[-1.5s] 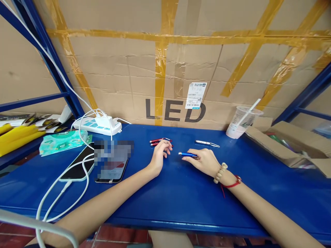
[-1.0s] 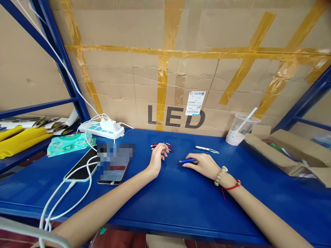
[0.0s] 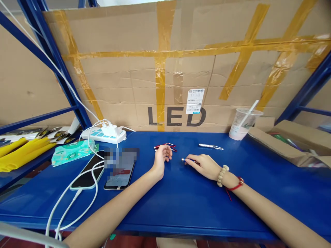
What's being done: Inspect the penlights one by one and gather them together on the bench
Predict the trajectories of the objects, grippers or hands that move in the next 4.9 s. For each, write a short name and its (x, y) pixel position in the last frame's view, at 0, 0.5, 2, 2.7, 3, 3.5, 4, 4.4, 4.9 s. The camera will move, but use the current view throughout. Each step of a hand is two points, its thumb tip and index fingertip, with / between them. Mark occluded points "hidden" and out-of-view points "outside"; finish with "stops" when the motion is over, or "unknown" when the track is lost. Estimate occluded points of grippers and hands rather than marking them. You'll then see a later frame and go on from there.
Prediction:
left hand: (167, 147)/(171, 151) (168, 148)/(172, 151) (177, 152)/(179, 159) (175, 151)/(176, 152) (174, 150)/(176, 152) (175, 150)/(178, 153) stops
right hand: (186, 161)/(186, 166) (188, 160)/(184, 160) (187, 165)/(183, 161) (188, 164)/(187, 161) (190, 163)/(187, 160) (190, 165)/(186, 162) (189, 166)/(188, 164) (187, 167)/(186, 163) (187, 165)/(184, 162)

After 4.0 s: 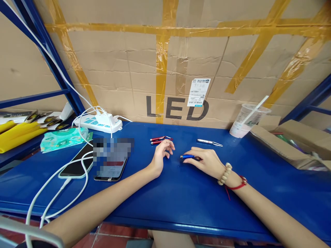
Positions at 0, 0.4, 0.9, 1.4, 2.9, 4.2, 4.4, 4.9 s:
blue penlight: (189, 156) (187, 157) (185, 156) (186, 154) (182, 150) (188, 152) (188, 152) (189, 155)
left hand: (169, 144)/(173, 147) (169, 144)/(173, 148) (169, 144)/(173, 148) (170, 143)/(172, 148) (167, 142)/(170, 148) (166, 143)/(168, 143) (165, 142)/(168, 141) (170, 146)/(175, 144)
right hand: (183, 160)/(183, 157) (182, 161)/(181, 157) (182, 159)/(178, 156) (184, 157)/(180, 153) (185, 152)/(177, 148) (183, 154)/(184, 154) (184, 154)/(183, 155) (183, 158)/(187, 159)

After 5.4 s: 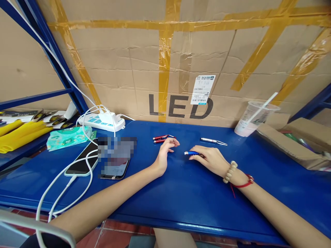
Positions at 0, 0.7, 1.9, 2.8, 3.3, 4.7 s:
blue penlight: (193, 153) (188, 155) (169, 141) (160, 141) stops
silver penlight: (211, 141) (211, 141) (207, 140) (190, 150) stops
left hand: (173, 145)/(178, 144) (179, 154)/(184, 150) (165, 145)/(165, 143) (178, 154)/(183, 150) (182, 151)/(183, 149) (172, 140)/(178, 146)
right hand: (188, 156)/(188, 156) (188, 158)/(181, 151) (204, 145)/(205, 138) (192, 153)/(190, 151) (191, 150)/(188, 150) (190, 150)/(184, 147)

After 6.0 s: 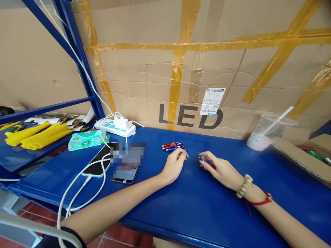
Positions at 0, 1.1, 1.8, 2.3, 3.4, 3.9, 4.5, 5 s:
silver penlight: (202, 157) (198, 163) (197, 160) (200, 162) (199, 163) (197, 161) (198, 161) (200, 164)
left hand: (185, 153)/(188, 158) (189, 153)/(186, 163) (190, 152)/(189, 163) (176, 147)/(179, 149) (182, 151)/(185, 154) stops
right hand: (201, 161)/(200, 160) (195, 165)/(190, 160) (195, 163)/(187, 155) (195, 165)/(192, 162) (195, 165)/(193, 165) (195, 163)/(189, 160) (196, 162)/(192, 162) (195, 166)/(193, 165)

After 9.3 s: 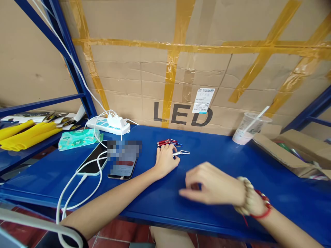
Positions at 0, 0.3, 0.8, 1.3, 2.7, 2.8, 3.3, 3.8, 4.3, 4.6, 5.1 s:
blue penlight: (171, 145) (171, 145) (171, 145) (187, 151) (190, 151) (192, 149) (206, 144) stops
silver penlight: (178, 154) (176, 149) (176, 149) (182, 155) (187, 154) (191, 152) (208, 147) (211, 149) (181, 158) (181, 154) (180, 149)
pair of red penlights: (165, 143) (165, 143) (165, 143) (183, 147) (189, 149) (193, 146) (207, 142) stops
left hand: (174, 157)/(176, 152) (172, 151)/(166, 138) (173, 148)/(174, 142) (178, 149)/(178, 138) (184, 150)/(179, 135) (183, 149)/(178, 135) (184, 149)/(177, 136) (184, 150)/(179, 137) (185, 157)/(183, 154) (181, 153)/(179, 154) (179, 149)/(181, 150)
right hand: (182, 179)/(195, 184) (185, 156)/(192, 163) (185, 157)/(191, 162) (184, 156)/(181, 146) (187, 154)/(183, 145) (192, 151)/(188, 143) (206, 146)/(205, 141) (214, 149)/(212, 149) (184, 157)/(180, 155) (186, 155)/(186, 154) (187, 152)/(185, 149)

